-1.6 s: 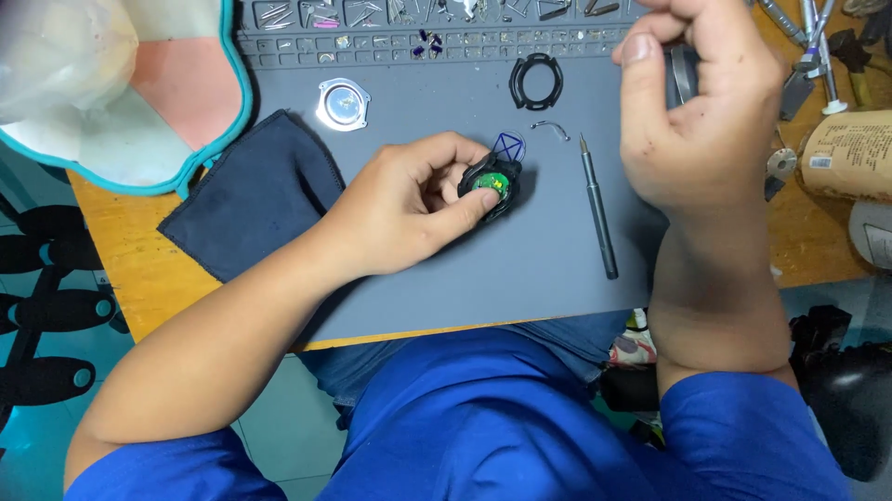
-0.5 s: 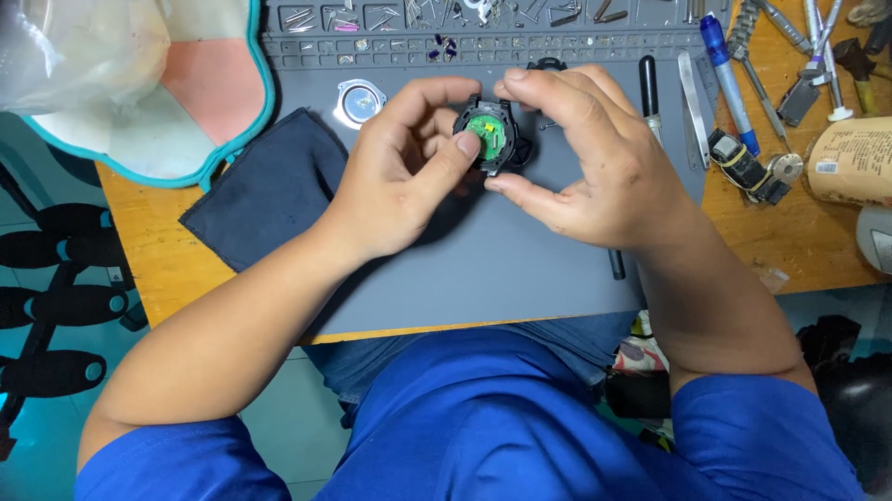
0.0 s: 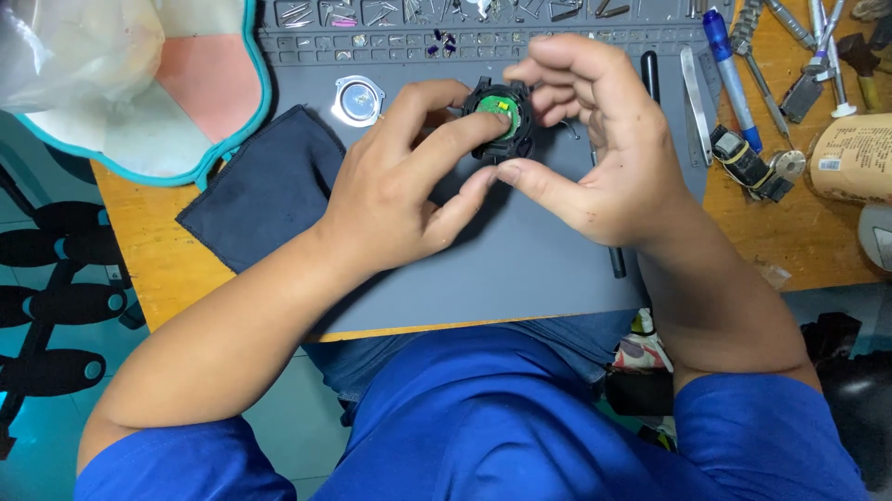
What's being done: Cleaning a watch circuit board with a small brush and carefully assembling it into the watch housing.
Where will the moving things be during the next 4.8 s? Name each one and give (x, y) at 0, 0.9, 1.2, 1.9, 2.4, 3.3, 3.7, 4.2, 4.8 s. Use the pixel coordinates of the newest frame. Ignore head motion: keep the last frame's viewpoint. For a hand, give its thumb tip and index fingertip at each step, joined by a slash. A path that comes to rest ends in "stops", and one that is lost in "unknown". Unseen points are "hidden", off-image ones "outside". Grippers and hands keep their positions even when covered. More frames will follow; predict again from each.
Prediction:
black digital watch case: (498, 120) (511, 130) (431, 44) (366, 50) (313, 73) (397, 125) (412, 137) (436, 146) (439, 140)
silver watch back cover: (358, 100) (358, 100) (354, 101) (345, 102) (339, 102) (390, 102) (414, 102) stops
left hand: (489, 165)/(496, 122) (479, 156)/(503, 132) (412, 77)/(418, 42) (325, 83)/(326, 73) (266, 102)/(268, 70) (336, 133)/(366, 107) (368, 141)/(387, 117) (398, 139)/(408, 113) (391, 133)/(409, 108)
right hand: (501, 171)/(541, 50) (544, 154)/(554, 54) (627, 48)/(645, 5) (515, 108)/(509, 87) (388, 169)/(355, 102) (440, 134)/(451, 147) (429, 156)/(424, 64) (417, 164)/(417, 112) (417, 161)/(424, 100)

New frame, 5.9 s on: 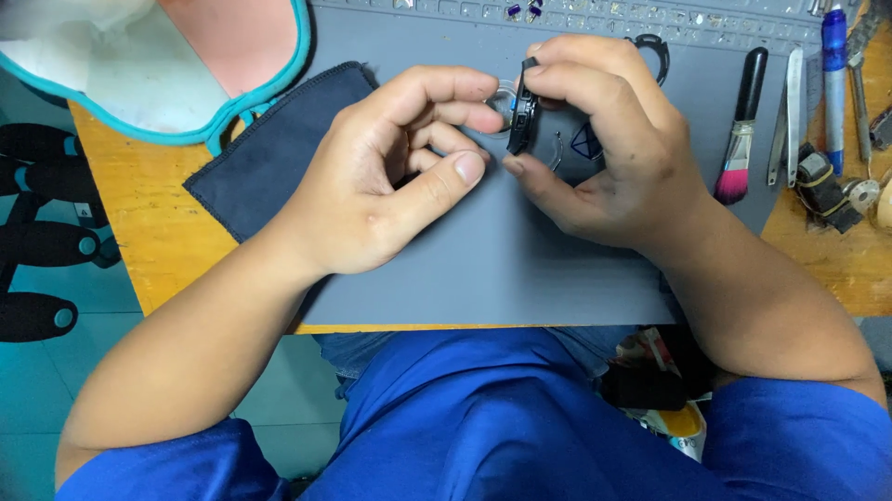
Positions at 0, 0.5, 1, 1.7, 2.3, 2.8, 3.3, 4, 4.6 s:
black digital watch case: (523, 109) (501, 112) (494, 112) (500, 107) stops
dark blue cleaning cloth: (268, 160) (268, 160) (268, 160) (268, 160) (268, 160) (268, 160) (268, 160) (392, 261) (711, 200)
round watch glass with blue markings: (585, 142) (585, 142) (585, 142) (585, 142) (585, 142) (585, 142) (585, 142) (574, 214) hidden
left hand: (476, 164)/(492, 90) (432, 115)/(439, 73) (447, 131)/(459, 95) (447, 125)/(456, 92) (461, 195)/(437, 174) (536, 296)/(489, 291) (405, 280)/(374, 260) (399, 364)/(366, 374) (703, 282)/(717, 235)
right hand: (508, 154)/(537, 74) (484, 139)/(491, 84) (476, 146)/(483, 84) (506, 153)/(532, 60) (776, 63)/(784, 51) (658, 148)/(673, 130) (657, 141)/(676, 124) (611, 234)/(617, 233) (667, 252)/(700, 185)

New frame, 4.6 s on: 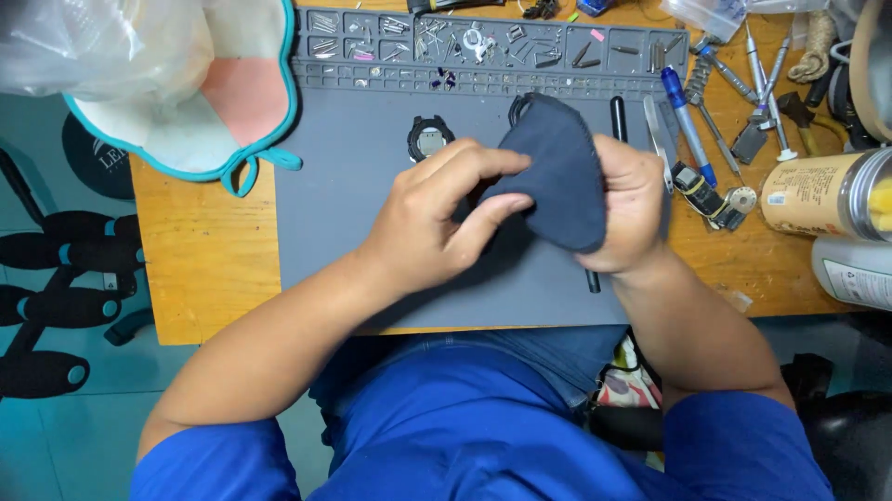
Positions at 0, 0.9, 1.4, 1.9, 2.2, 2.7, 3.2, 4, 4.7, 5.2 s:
dark blue cleaning cloth: (555, 170) (537, 222) (525, 206) (523, 219) (509, 219) (518, 203) (515, 221) (501, 205) (528, 193) (531, 196)
left hand: (522, 199)/(522, 166) (506, 218)/(527, 214) (495, 194)/(499, 195) (498, 193)/(513, 207) (493, 192)/(493, 214) (498, 186)/(505, 199) (494, 192)/(520, 204) (484, 174)/(509, 200) (497, 175)/(531, 125) (508, 187)/(519, 174)
right hand: (524, 202)/(538, 156) (525, 199)/(538, 205) (509, 218)/(526, 178) (520, 228)/(533, 184) (510, 227)/(526, 189) (526, 221)/(533, 185) (535, 208)/(538, 194) (539, 200)/(530, 191) (513, 169)/(526, 180) (521, 162)/(519, 172)

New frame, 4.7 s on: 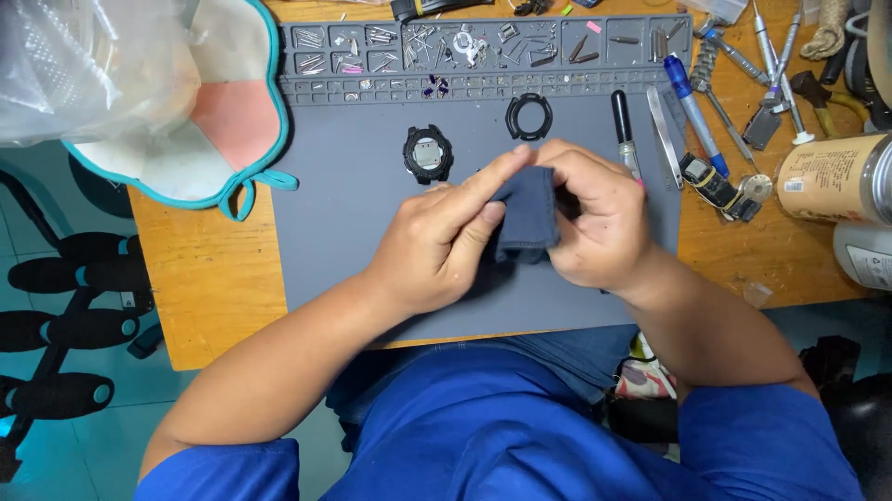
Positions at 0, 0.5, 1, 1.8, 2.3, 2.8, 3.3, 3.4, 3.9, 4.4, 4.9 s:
dark blue cleaning cloth: (527, 216) (531, 217) (535, 229) (539, 238) (543, 226) (542, 282) (542, 289) (551, 288) (457, 262) (470, 270) (470, 270)
round watch glass with blue markings: hidden hidden hidden hidden (567, 167) (537, 235) (521, 246) (500, 220) (445, 165) (482, 162) (529, 161)
pink-tipped brush with black handle: (626, 139) (626, 139) (626, 139) (626, 139) (626, 139) (626, 139) (626, 139) (626, 139) (626, 139) (631, 134) (668, 85)
left hand: (494, 198)/(525, 145) (506, 208)/(516, 195) (496, 211)/(511, 198) (472, 199)/(485, 147) (492, 285)/(504, 246) (493, 249)/(531, 193) (520, 281)/(540, 210) (500, 256)/(516, 186) (428, 187)/(465, 130) (476, 192)/(492, 131) (534, 190)/(535, 135)
right hand: (510, 187)/(525, 197) (519, 178)/(517, 189) (550, 158)/(540, 185) (597, 143)/(579, 195) (560, 178)/(549, 201) (553, 234)/(525, 266) (550, 237)/(540, 277) (564, 243)/(534, 292) (455, 331)/(436, 288) (617, 152)/(630, 108) (672, 70)/(682, 53)

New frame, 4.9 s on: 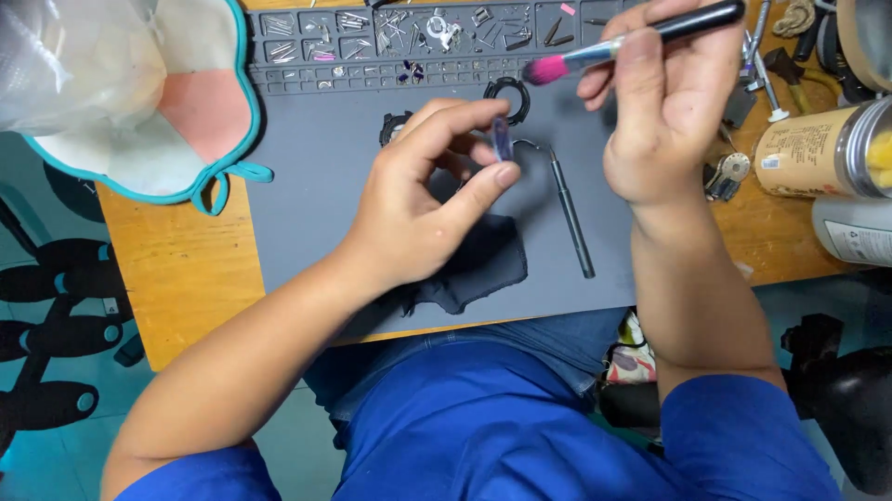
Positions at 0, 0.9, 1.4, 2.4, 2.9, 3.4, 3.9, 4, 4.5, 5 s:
round watch glass with blue markings: (502, 138) (495, 72) (501, 85) (499, 70) (504, 86) (503, 92) (504, 92) (508, 96) (503, 96) (502, 91)
pink-tipped brush with black handle: (630, 43) (636, 42) (595, 83) (610, 67) (620, 57) (588, 93) (595, 86) (611, 62) (597, 91) (622, 76)
left hand: (508, 168)/(507, 111) (502, 99)/(493, 42) (511, 111)/(503, 57) (505, 95)/(500, 38) (513, 112)/(501, 66) (505, 111)/(508, 70) (514, 123)/(508, 64) (520, 130)/(511, 70) (512, 122)/(508, 65) (509, 121)/(504, 62)
right hand: (640, 36)/(650, 19) (637, 53)/(658, 18) (590, 77)/(590, 69) (617, 73)/(625, 47) (628, 54)/(625, 38) (580, 85)/(579, 81) (592, 85)/(589, 72) (606, 62)/(610, 46) (591, 95)/(593, 76) (630, 80)/(629, 57)

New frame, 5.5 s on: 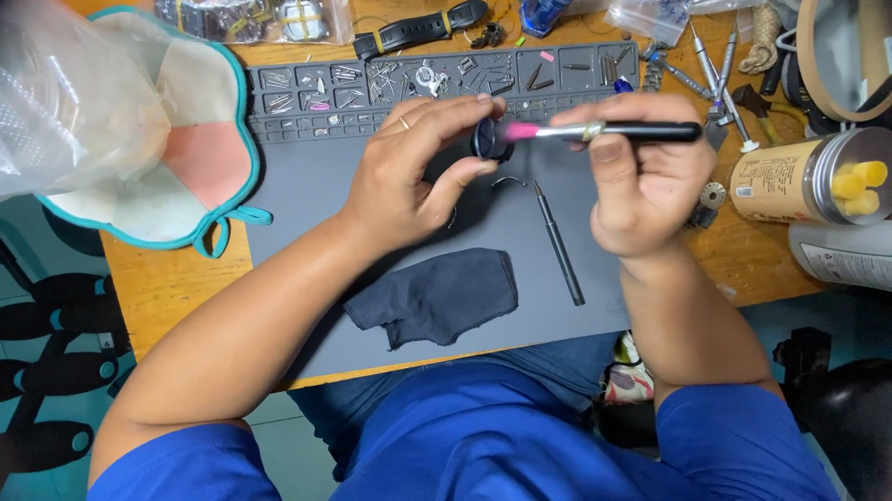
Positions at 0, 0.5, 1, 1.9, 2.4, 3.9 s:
round watch glass with blue markings: (485, 138) (492, 147) (498, 154) (501, 152) (487, 149) (487, 155)
pink-tipped brush with black handle: (599, 131) (590, 119) (586, 153) (610, 137) (564, 146) (578, 136)
left hand: (492, 163)/(489, 112) (498, 177)/(492, 124) (503, 180)/(506, 137) (507, 176)/(501, 136) (502, 158)/(477, 128) (509, 168)/(472, 147)
right hand: (601, 136)/(604, 115) (584, 119)/(593, 102) (588, 151)/(588, 138) (625, 133)/(620, 119) (557, 142)/(572, 130) (572, 132)/(584, 122)

